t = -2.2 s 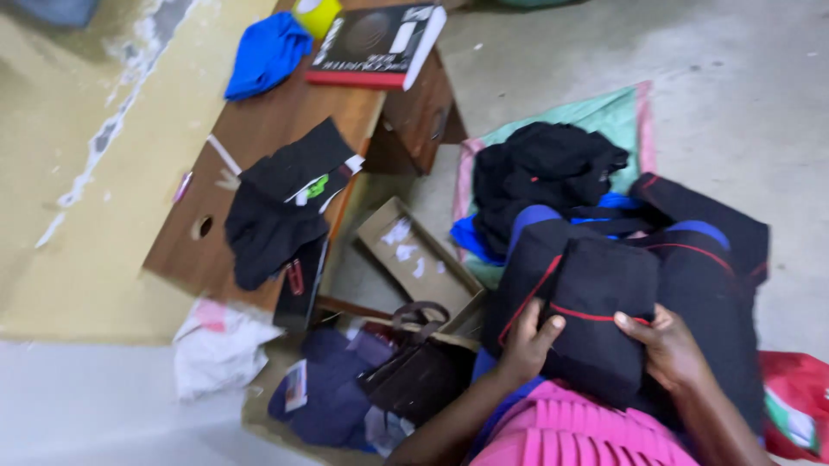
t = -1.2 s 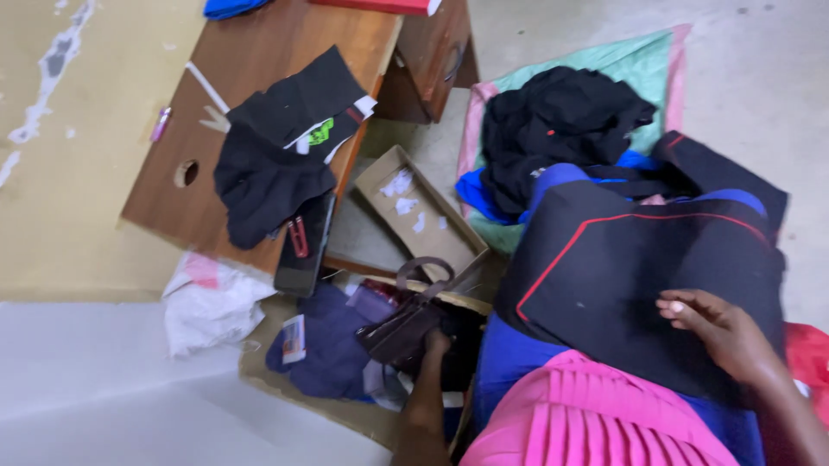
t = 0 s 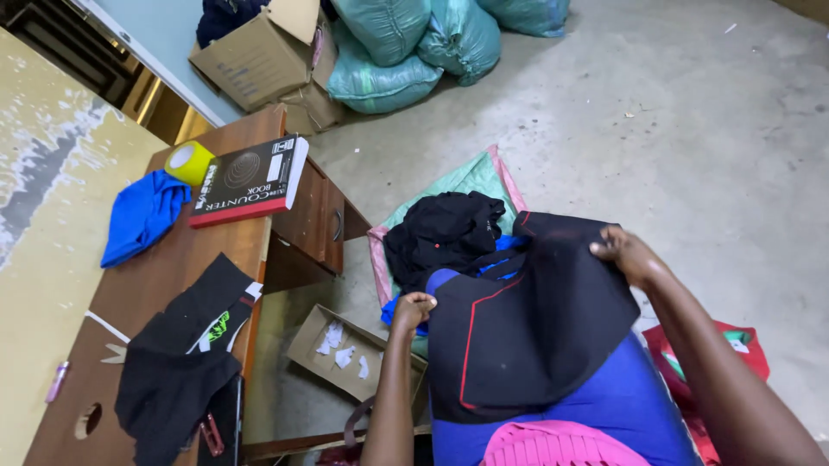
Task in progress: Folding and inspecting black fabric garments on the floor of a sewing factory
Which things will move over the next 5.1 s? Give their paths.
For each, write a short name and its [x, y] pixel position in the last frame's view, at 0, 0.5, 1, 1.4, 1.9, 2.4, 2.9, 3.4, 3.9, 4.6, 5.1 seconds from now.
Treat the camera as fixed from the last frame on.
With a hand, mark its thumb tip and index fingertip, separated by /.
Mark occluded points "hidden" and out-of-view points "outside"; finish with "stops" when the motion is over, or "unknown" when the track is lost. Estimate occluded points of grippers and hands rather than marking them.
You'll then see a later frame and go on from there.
black apron with red piping: [528, 324] [492, 244] [500, 230] [525, 324] [529, 346] [532, 344] [522, 345] stops
left hand: [437, 301]/[434, 299] [391, 246]/[377, 245] [388, 327]/[383, 301] [412, 372]/[399, 389] [408, 381]/[405, 377] [495, 350]/[481, 325] [492, 354]/[479, 328] [495, 355]/[483, 328] [495, 355]/[494, 336] stops
right hand: [590, 251]/[600, 242] [606, 179]/[604, 169] [639, 222]/[658, 229] [644, 313]/[649, 323] [629, 333]/[642, 341] [587, 283]/[603, 286] [588, 251]/[581, 263] [591, 230]/[589, 229] [578, 241]/[559, 245] [674, 186]/[666, 179] [601, 229]/[595, 257]

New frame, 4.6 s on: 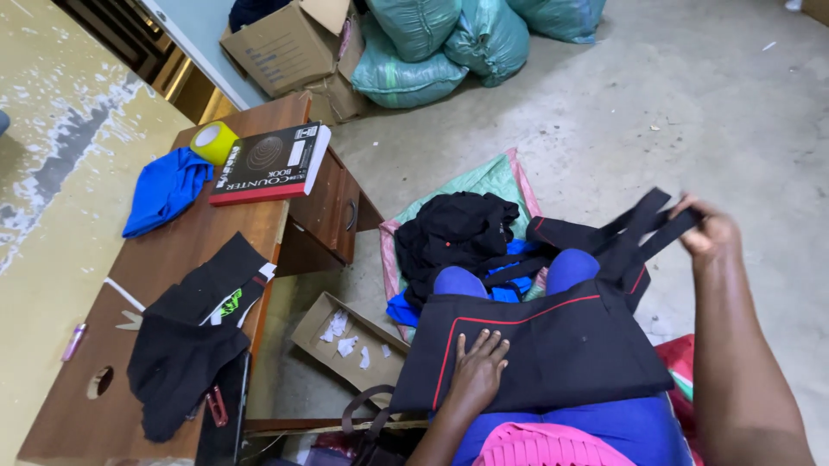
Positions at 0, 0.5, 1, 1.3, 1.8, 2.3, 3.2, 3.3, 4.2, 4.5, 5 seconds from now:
left hand: [505, 364]/[506, 342] [502, 359]/[502, 340] [499, 360]/[499, 341] [504, 361]/[504, 341] [503, 356]/[503, 336] [511, 382]/[522, 341] [487, 308]/[480, 295] [478, 309]/[485, 305] [443, 343]/[438, 329] [448, 353]/[437, 331] [429, 446]/[428, 452]
right hand: [694, 201]/[686, 193] [616, 239]/[607, 267] [608, 249]/[595, 263] [621, 229]/[615, 223] [608, 241]/[604, 200] [568, 382]/[553, 375] [554, 336]/[545, 294] [544, 365]/[535, 302] [529, 362]/[522, 326] [537, 358]/[530, 328] [537, 362]/[536, 331]

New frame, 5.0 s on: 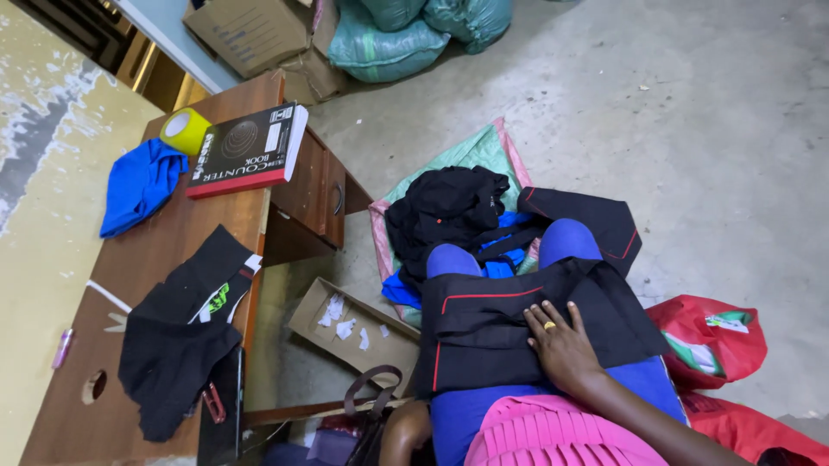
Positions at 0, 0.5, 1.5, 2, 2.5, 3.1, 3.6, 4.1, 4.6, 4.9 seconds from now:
black apron with red piping: [525, 328] [524, 322] [572, 302] [583, 305] [514, 294] [516, 344] [522, 342] [526, 347] [536, 374] [516, 351]
left hand: [429, 425]/[428, 431] [476, 356]/[475, 342] [570, 336]/[566, 300] [575, 357]/[591, 338] [486, 313]/[477, 289] [471, 347]/[479, 329] [472, 340]/[479, 327] [478, 359]/[485, 337] [457, 375]/[480, 373] [485, 398]/[503, 365]
right hand: [530, 339]/[528, 309] [531, 341]/[530, 311] [605, 350]/[601, 341] [641, 308]/[627, 319] [595, 280]/[575, 267] [553, 330]/[555, 303] [567, 342]/[563, 322] [566, 348]/[556, 327] [582, 336]/[592, 357] [568, 325]/[568, 343]

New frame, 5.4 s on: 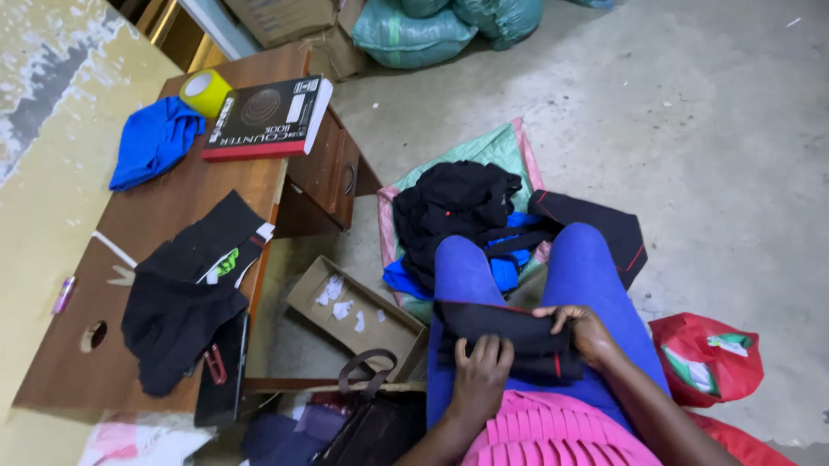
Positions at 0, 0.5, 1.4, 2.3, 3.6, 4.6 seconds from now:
black apron with red piping: [508, 342] [388, 346] [439, 419] hidden hidden hidden
black apron with red piping: [598, 224] [598, 224] [598, 224] [598, 224] [590, 254] [547, 300]
left hand: [506, 362]/[507, 340] [378, 365]/[377, 339] [423, 411]/[410, 397] [495, 323]/[488, 310] [495, 387]/[494, 384] [409, 271]/[411, 255]
right hand: [557, 321]/[558, 330] [572, 299]/[558, 300] [573, 299]/[561, 304] [609, 283]/[605, 290] [596, 263]/[586, 252] [655, 335]/[630, 343]

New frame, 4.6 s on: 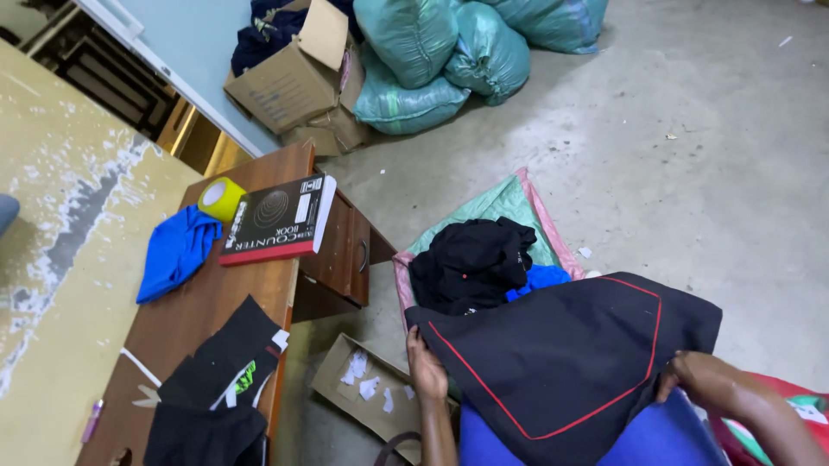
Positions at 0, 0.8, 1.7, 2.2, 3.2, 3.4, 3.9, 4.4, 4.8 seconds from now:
black apron with red piping: [563, 362] [593, 363] [596, 359] [567, 311] [553, 378] [561, 374] [552, 373] [551, 372] [560, 367]
right hand: [689, 388]/[664, 400] [716, 318]/[710, 338] [685, 304]/[682, 306] [691, 254]/[686, 257] [714, 405]/[731, 427] [710, 380]/[709, 399] [669, 370]/[672, 363] [593, 382]/[599, 344] [554, 382]/[549, 347]

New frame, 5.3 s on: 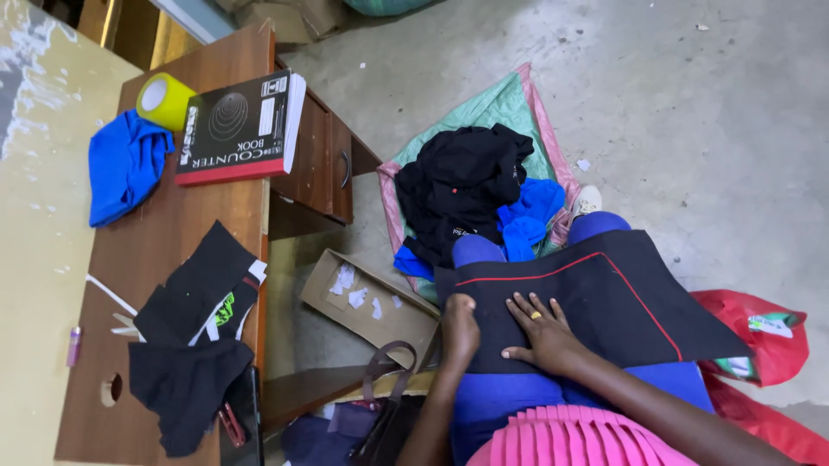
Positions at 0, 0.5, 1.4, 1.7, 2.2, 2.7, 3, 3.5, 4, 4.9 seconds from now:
left hand: [470, 306]/[473, 304] [488, 309]/[488, 309] [493, 318]/[495, 314] [498, 321]/[497, 323] [441, 269]/[442, 277] [440, 244]/[456, 241] [430, 215]/[440, 211] [436, 195]/[405, 189] [450, 254]/[454, 254] [455, 269]/[457, 251]

